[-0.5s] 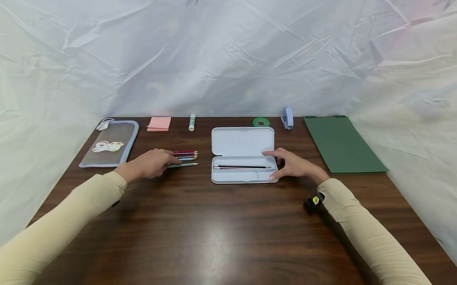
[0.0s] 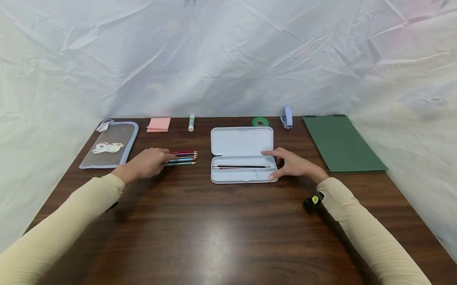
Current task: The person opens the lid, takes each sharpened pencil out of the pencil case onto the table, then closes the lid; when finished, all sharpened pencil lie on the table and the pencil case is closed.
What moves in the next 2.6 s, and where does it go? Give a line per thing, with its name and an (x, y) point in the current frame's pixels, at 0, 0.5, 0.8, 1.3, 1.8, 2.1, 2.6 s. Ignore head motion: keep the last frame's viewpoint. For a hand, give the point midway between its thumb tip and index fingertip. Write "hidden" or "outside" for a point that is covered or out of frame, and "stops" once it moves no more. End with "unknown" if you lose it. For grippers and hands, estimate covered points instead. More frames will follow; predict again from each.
left hand: (171, 162) (168, 161) (171, 160) (220, 157) (245, 168) stops

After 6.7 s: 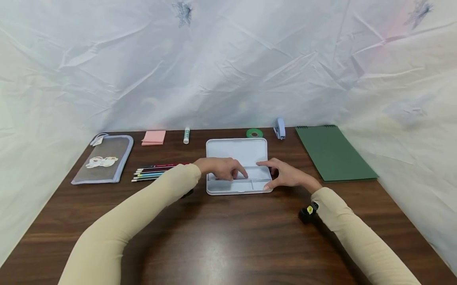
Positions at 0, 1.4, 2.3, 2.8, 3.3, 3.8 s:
red pencil: (236, 179) (173, 183) (166, 178) (166, 177) (159, 180) (159, 180)
left hand: (241, 179) (171, 185) (162, 180) (163, 175) (207, 146) (231, 140)

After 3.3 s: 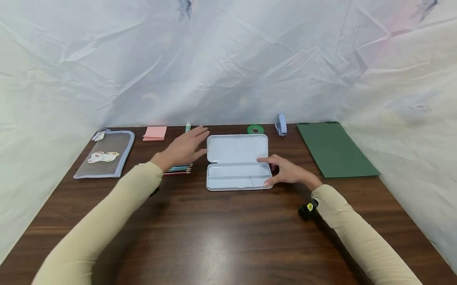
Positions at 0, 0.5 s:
left hand: (208, 143) (231, 137)

